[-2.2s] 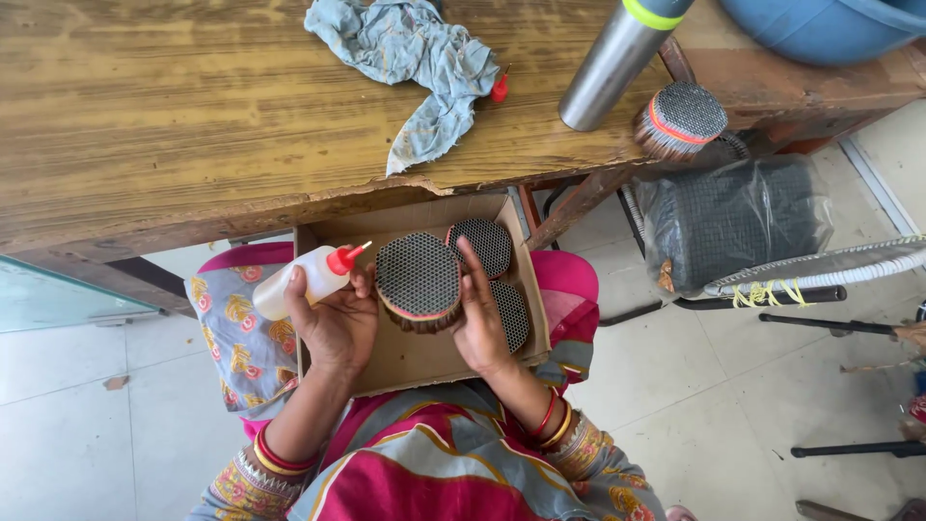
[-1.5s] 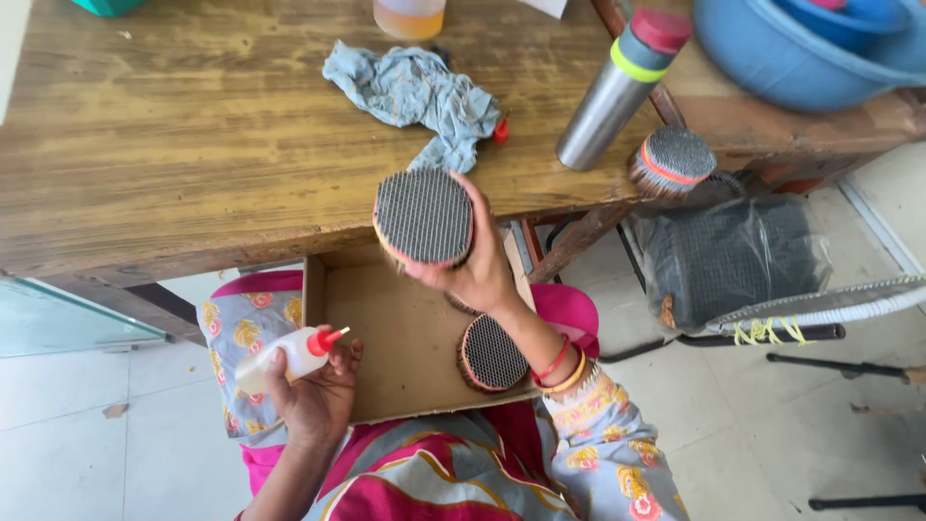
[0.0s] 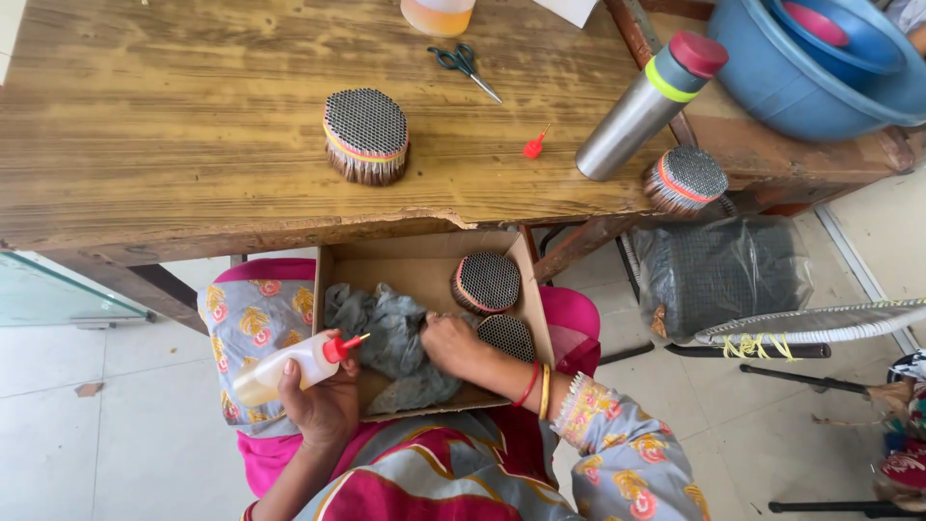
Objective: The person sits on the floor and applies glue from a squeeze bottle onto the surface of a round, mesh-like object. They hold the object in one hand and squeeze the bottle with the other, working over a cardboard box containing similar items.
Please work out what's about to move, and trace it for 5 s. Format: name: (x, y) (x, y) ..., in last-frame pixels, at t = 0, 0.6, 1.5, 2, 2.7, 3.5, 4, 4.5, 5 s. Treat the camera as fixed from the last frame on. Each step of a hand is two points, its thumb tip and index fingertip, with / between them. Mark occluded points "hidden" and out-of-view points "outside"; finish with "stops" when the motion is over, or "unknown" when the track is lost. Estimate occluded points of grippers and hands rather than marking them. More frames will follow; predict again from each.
plastic glue squeeze bottle with red nozzle: (291, 369) (295, 374) (301, 377) (317, 327) (351, 349) (350, 332) (356, 338) (355, 298) (410, 295)
round mesh-topped bundle of brush heads: (366, 135) (366, 135) (362, 144) (441, 323) (455, 368) (441, 373) (454, 379) (430, 375) (438, 404)
light blue rag: (388, 344) (384, 335) (439, 319) stops
left hand: (287, 364)/(330, 334) (293, 366)/(334, 335) (299, 369)/(338, 342) (309, 318)/(358, 298) (348, 341)/(391, 326) (351, 324)/(389, 309) (355, 330)/(402, 313) (347, 288)/(392, 286) (417, 288)/(447, 306)
right hand: (442, 341)/(439, 332) (441, 333)/(436, 322) (349, 172)/(408, 95) (420, 377)/(472, 275) (445, 428)/(481, 323) (439, 431)/(474, 328) (445, 436)/(474, 337) (446, 428)/(467, 329) (452, 453)/(447, 343)

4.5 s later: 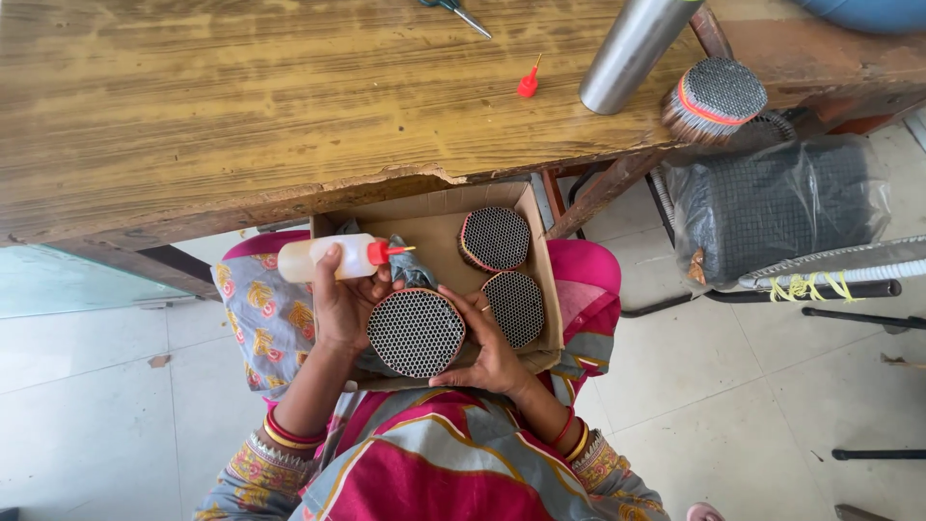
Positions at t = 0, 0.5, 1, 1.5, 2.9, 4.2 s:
plastic glue squeeze bottle with red nozzle: (331, 259) (390, 253) (338, 276) (368, 365) (420, 406) (420, 409)
round mesh-topped bundle of brush heads: (415, 333) (427, 361) (451, 313) (458, 296) stops
left hand: (320, 249)/(371, 244) (395, 244)/(432, 262) (343, 268)/(392, 258) (394, 359)/(404, 322) (456, 389)/(450, 342) (451, 393)/(446, 339)
right hand: (435, 385)/(453, 284) (444, 409)/(434, 299) (433, 366)/(473, 271) (435, 346)/(493, 264) stops

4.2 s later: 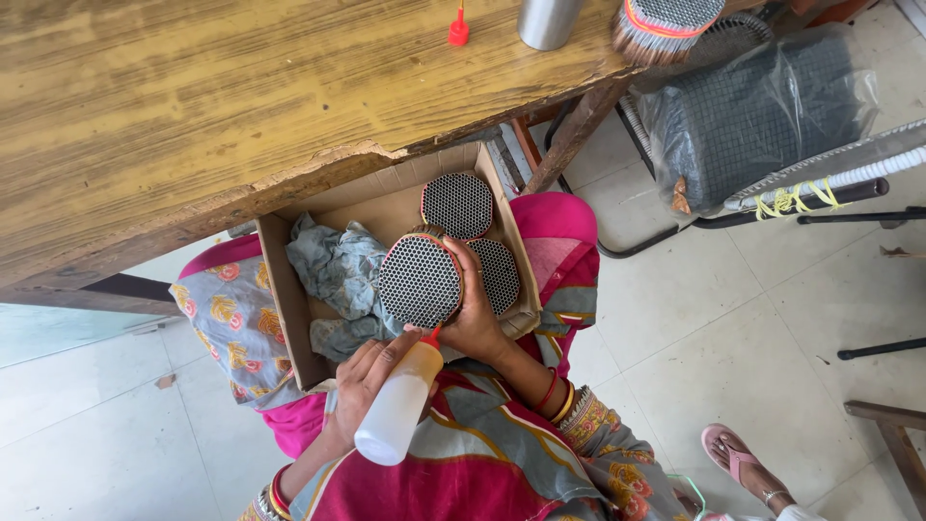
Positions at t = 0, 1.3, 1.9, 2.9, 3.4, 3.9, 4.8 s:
round mesh-topped bundle of brush heads: (421, 281) (409, 293) (408, 295) (412, 290) stops
right hand: (407, 328)/(451, 238) (412, 344)/(434, 255) (414, 340)/(428, 258) (411, 342)/(433, 253) (411, 341)/(435, 249) (410, 338)/(437, 248) (411, 337)/(441, 245)

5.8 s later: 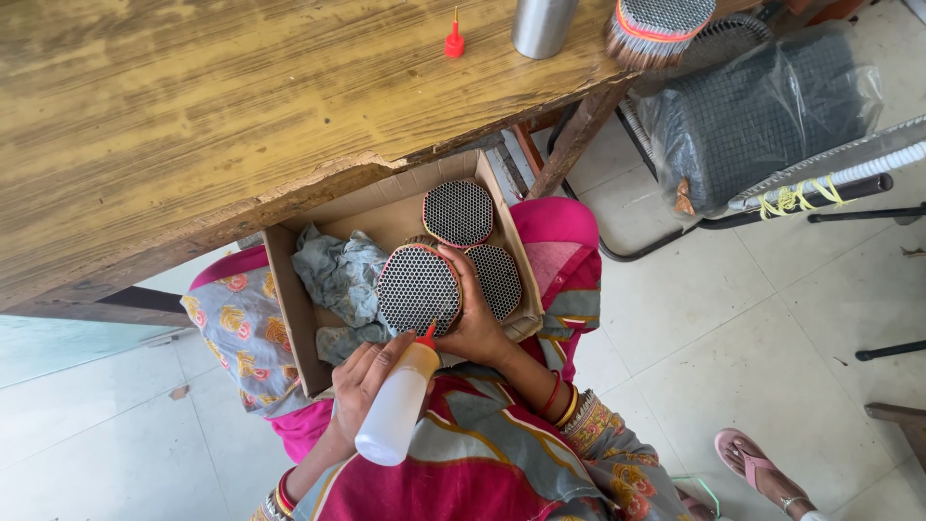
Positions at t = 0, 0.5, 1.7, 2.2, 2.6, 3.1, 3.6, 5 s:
round mesh-topped bundle of brush heads: (420, 289) (420, 287) (426, 281) (427, 282) (411, 302) stops
left hand: (429, 377)/(409, 335) (427, 378)/(409, 339) (428, 379)/(406, 336) (426, 382)/(404, 339) (429, 361)/(406, 329) (438, 360)/(411, 318) (437, 362)/(414, 326) (430, 370)/(407, 323)
right hand: (415, 345)/(444, 248) (415, 341)/(448, 246) (414, 336)/(455, 240) (415, 335)/(456, 240) (416, 357)/(431, 263) (416, 362)/(426, 267) (414, 359)/(428, 264) (414, 355)/(432, 259)

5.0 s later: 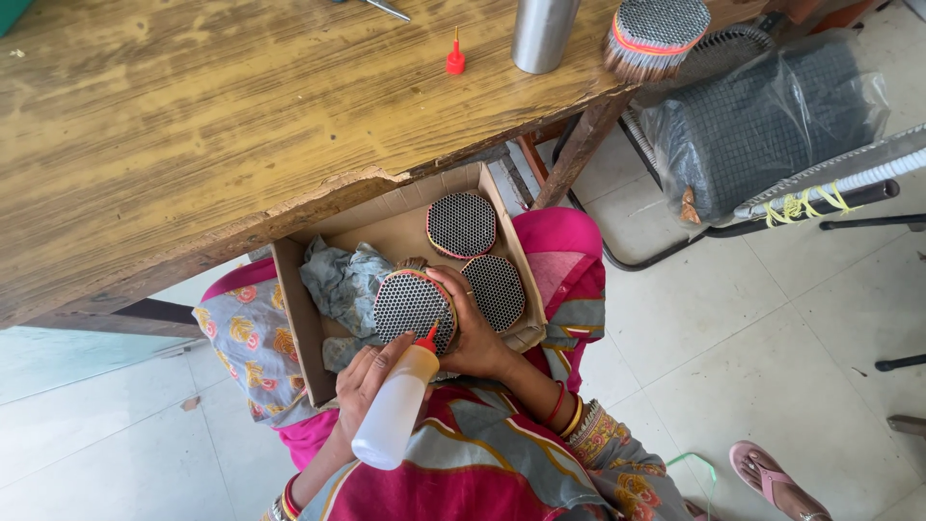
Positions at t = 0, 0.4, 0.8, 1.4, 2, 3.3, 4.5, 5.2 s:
plastic glue squeeze bottle with red nozzle: (395, 405) (396, 403) (396, 402) (393, 408) (390, 414) (387, 418) (385, 423) (377, 394)
left hand: (431, 380)/(408, 334) (431, 376)/(408, 332) (428, 378)/(409, 345) (428, 385)/(405, 336) (424, 390)/(401, 345) (423, 393)/(400, 347) (420, 400)/(397, 357) (417, 370)/(392, 336)
right hand: (416, 365)/(433, 270) (416, 361)/(435, 268) (415, 360)/(436, 266) (417, 357)/(439, 264) (416, 356)/(442, 263) (415, 353)/(446, 262) (417, 351)/(452, 256) (416, 379)/(423, 281)

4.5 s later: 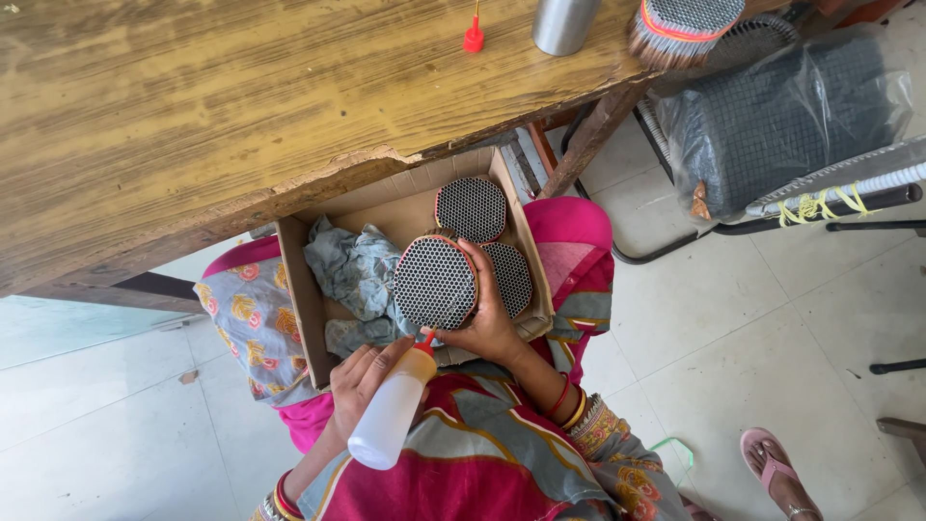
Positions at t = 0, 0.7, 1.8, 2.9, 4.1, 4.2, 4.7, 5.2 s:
plastic glue squeeze bottle with red nozzle: (392, 407) (387, 378) (397, 376) (398, 381) (396, 382) (395, 383) (392, 387) (390, 389)
round mesh-topped bundle of brush heads: (435, 282) (420, 305) (418, 307) (421, 303) (423, 298) stops
left hand: (428, 385)/(407, 341) (427, 354)/(403, 320) (432, 349)/(416, 328) (433, 356)/(417, 333) (431, 357)/(409, 317) (430, 357)/(408, 315) (429, 360)/(410, 320) (427, 363)/(409, 322)
right hand: (425, 336)/(465, 241) (423, 363)/(434, 265) (424, 366)/(430, 266) (425, 358)/(435, 263) (425, 351)/(440, 258) stops

